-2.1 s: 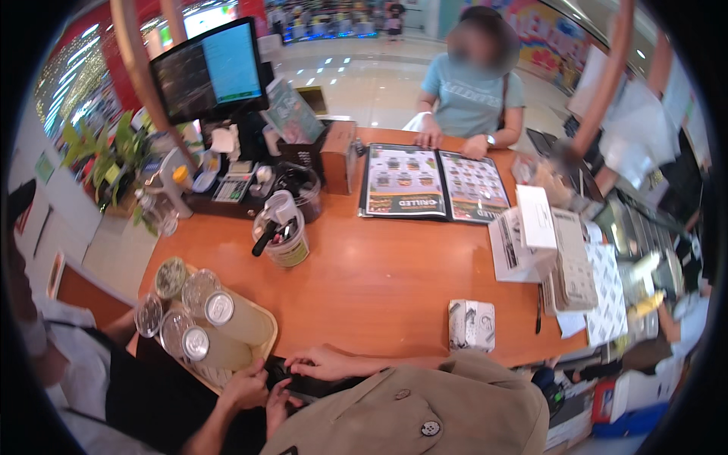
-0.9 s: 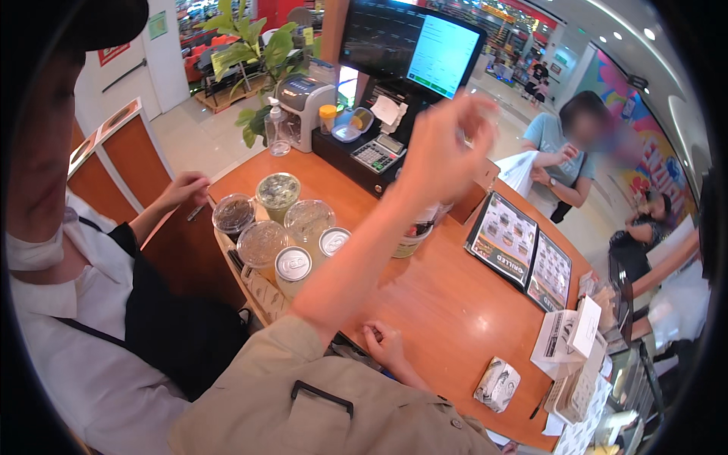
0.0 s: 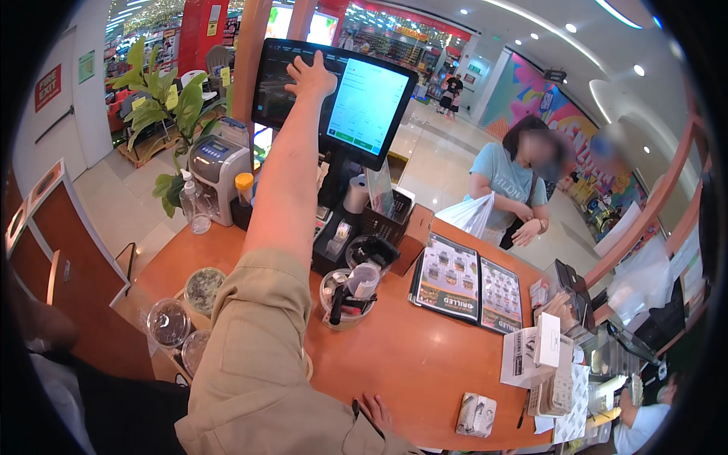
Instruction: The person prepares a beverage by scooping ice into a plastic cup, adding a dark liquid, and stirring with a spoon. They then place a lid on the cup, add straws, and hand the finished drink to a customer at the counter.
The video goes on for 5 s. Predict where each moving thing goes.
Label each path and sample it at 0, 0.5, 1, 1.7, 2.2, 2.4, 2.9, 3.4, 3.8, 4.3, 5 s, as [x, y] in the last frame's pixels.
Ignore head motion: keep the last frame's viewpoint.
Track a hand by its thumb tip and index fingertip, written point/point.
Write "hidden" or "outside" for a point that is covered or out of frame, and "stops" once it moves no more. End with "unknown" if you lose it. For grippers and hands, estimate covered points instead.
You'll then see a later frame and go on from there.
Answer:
left hand: [329, 76]/[316, 53] [312, 84]/[316, 74] [300, 85]/[301, 70] [279, 149]/[283, 120] [295, 149]/[308, 109] [280, 139]/[268, 105] [274, 128]/[256, 109] [300, 138]/[280, 135] [294, 211]/[260, 212] [285, 342]/[283, 327] [267, 371]/[263, 359]

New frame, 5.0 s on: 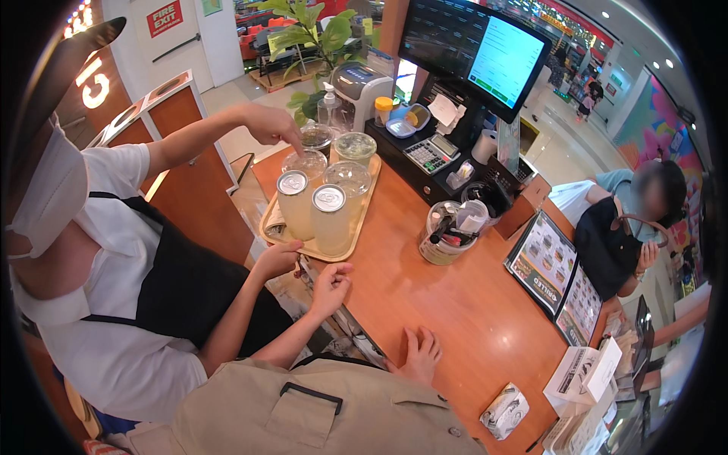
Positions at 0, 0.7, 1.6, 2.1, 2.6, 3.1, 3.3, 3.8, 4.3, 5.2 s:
left hand: [346, 277]/[348, 266] [280, 186]/[284, 175] [388, 224]/[351, 192] [392, 241]/[374, 192] [330, 248]/[325, 200] [381, 174]/[377, 137] [382, 182]/[371, 153] [306, 138]/[312, 122] [312, 313]/[363, 300] [436, 304]/[443, 300]

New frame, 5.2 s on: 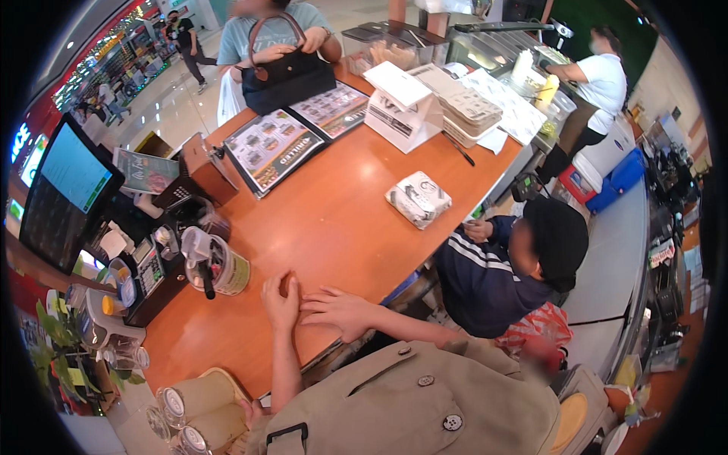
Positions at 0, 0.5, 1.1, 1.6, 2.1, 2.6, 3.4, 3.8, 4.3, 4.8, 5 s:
wooden swing door with metal handle: outside outside outside outside outside outside outside outside outside [219, 445] [217, 445]
left hand: [293, 279]/[289, 271] [301, 282]/[296, 272] [297, 273]/[292, 267] [313, 262]/[313, 253] [370, 295]/[370, 281] [259, 348]/[245, 336] [188, 429]/[180, 434] [193, 419]/[179, 424] [190, 417]/[176, 419] [220, 432]/[224, 428] [221, 433]/[224, 430]
right hand: [343, 331]/[308, 320] [345, 335]/[314, 322] [342, 331]/[311, 319] [343, 332]/[316, 319] [349, 328]/[323, 315] [344, 324]/[316, 315] [280, 351]/[276, 345] [279, 343]/[277, 340] stops

